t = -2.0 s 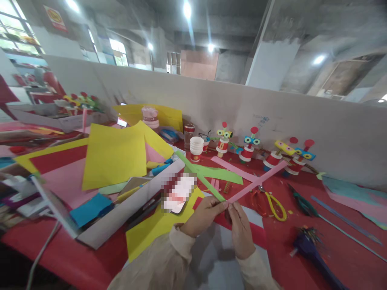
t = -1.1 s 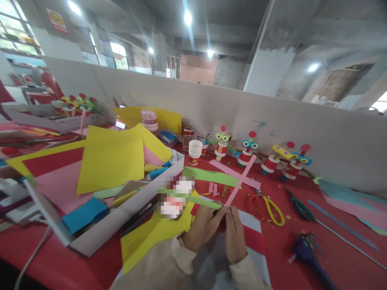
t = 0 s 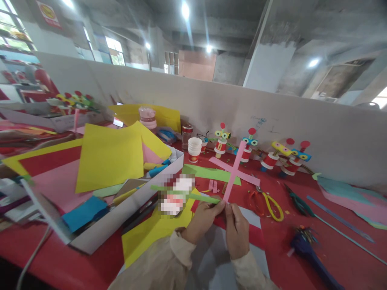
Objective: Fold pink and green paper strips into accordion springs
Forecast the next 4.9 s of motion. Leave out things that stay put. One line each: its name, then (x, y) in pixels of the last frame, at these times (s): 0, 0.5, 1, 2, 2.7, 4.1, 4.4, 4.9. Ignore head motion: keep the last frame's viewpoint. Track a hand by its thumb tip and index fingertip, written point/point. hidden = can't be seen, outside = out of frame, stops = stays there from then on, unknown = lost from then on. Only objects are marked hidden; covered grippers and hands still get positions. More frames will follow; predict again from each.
joined pink and green paper strips: (224, 201) (225, 202) (217, 194) (225, 200) (225, 201) (226, 204) (224, 204) (223, 202)
left hand: (226, 201)/(223, 210) (228, 202)/(225, 213) (218, 194)/(214, 210) (225, 202)/(225, 199) (225, 203)/(224, 203) (227, 206)/(222, 203) (225, 204)/(223, 201) (225, 203)/(224, 202)
right hand: (227, 207)/(226, 219) (227, 205)/(225, 210) (237, 201)/(235, 202) (226, 205)/(222, 202) (226, 205)/(224, 202) (224, 206)/(225, 204) (225, 206)/(223, 202) (227, 202)/(225, 203)

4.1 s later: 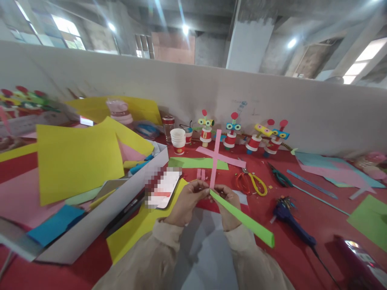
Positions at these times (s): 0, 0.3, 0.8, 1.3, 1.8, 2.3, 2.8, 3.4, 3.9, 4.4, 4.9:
joined pink and green paper strips: (212, 189) (210, 190) (209, 188) (210, 188) (204, 185) (211, 188) (211, 188) (214, 186) (214, 188) (212, 189) (208, 185)
left hand: (212, 191)/(209, 189) (210, 189)/(209, 186) (210, 188)/(210, 187) (213, 189)/(214, 191) (205, 184)/(205, 184) (210, 189)/(210, 191) (210, 189)/(209, 191) (213, 189)/(214, 190) (214, 192)/(215, 187) (212, 191)/(211, 190) (208, 186)/(208, 185)
right hand: (211, 191)/(212, 189) (211, 191)/(209, 188) (212, 187)/(212, 188) (212, 188)/(213, 189) (213, 189)/(215, 182) (212, 191)/(209, 191) (211, 191)/(209, 192) (215, 187)/(213, 189) (214, 188)/(213, 190) (212, 191)/(211, 191) (211, 189)/(209, 185)

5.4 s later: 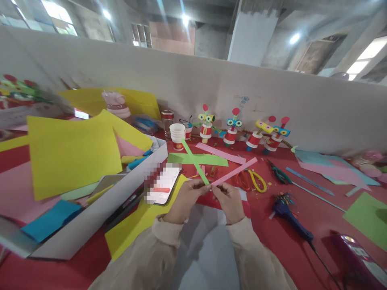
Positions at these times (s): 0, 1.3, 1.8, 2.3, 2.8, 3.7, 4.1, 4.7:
left hand: (213, 187)/(212, 189) (211, 183)/(212, 176) (210, 185)/(212, 183) (217, 189)/(217, 189) (213, 186)/(213, 181) (210, 185)/(206, 185) stops

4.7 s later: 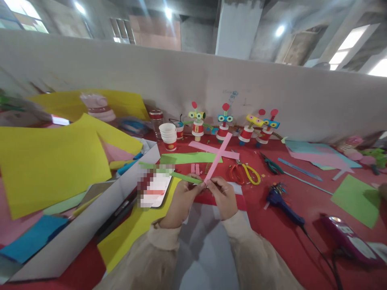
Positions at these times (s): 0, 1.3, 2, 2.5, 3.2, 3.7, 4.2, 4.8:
right hand: (208, 182)/(206, 185) (212, 178)/(209, 186) (207, 181)/(206, 183) (206, 183)/(206, 184) (204, 186)/(203, 184) (202, 189)/(200, 185) (210, 180)/(206, 183) (210, 180)/(209, 184)

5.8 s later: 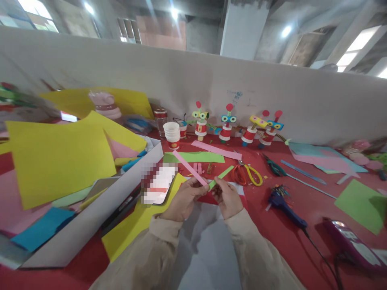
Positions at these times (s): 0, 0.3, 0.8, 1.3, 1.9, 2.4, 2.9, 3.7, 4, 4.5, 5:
left hand: (210, 187)/(207, 184) (206, 182)/(203, 181) (207, 182)/(204, 185) (209, 182)/(209, 181) (207, 184)/(204, 184) (208, 185)/(202, 182) (209, 183)/(206, 178) (204, 179)/(204, 182) (206, 180)/(204, 180) stops
right hand: (215, 177)/(216, 184) (222, 173)/(215, 178) (207, 185)/(207, 184) (211, 181)/(208, 180) (208, 182)/(208, 182) (207, 184)/(205, 183) (211, 180)/(210, 180) (208, 180)/(207, 183) stops

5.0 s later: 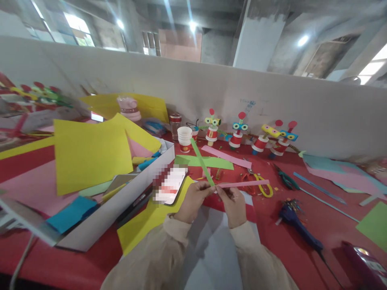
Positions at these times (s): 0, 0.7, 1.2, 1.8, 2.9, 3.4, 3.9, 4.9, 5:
joined pink and green paper strips: (215, 187) (216, 188) (218, 189) (215, 185) (226, 185) (223, 189) (233, 201) (209, 225) (211, 227)
left hand: (217, 187)/(216, 191) (219, 190)/(219, 191) (219, 191)/(220, 190) (216, 185)/(214, 184) (234, 224)/(238, 229) unknown
right hand: (219, 187)/(218, 188) (219, 187)/(217, 191) (220, 186)/(221, 192) (217, 188)/(216, 188) (225, 184)/(225, 186) (224, 191)/(225, 192) (232, 201)/(232, 202) (210, 237)/(211, 220) (210, 236)/(211, 220)

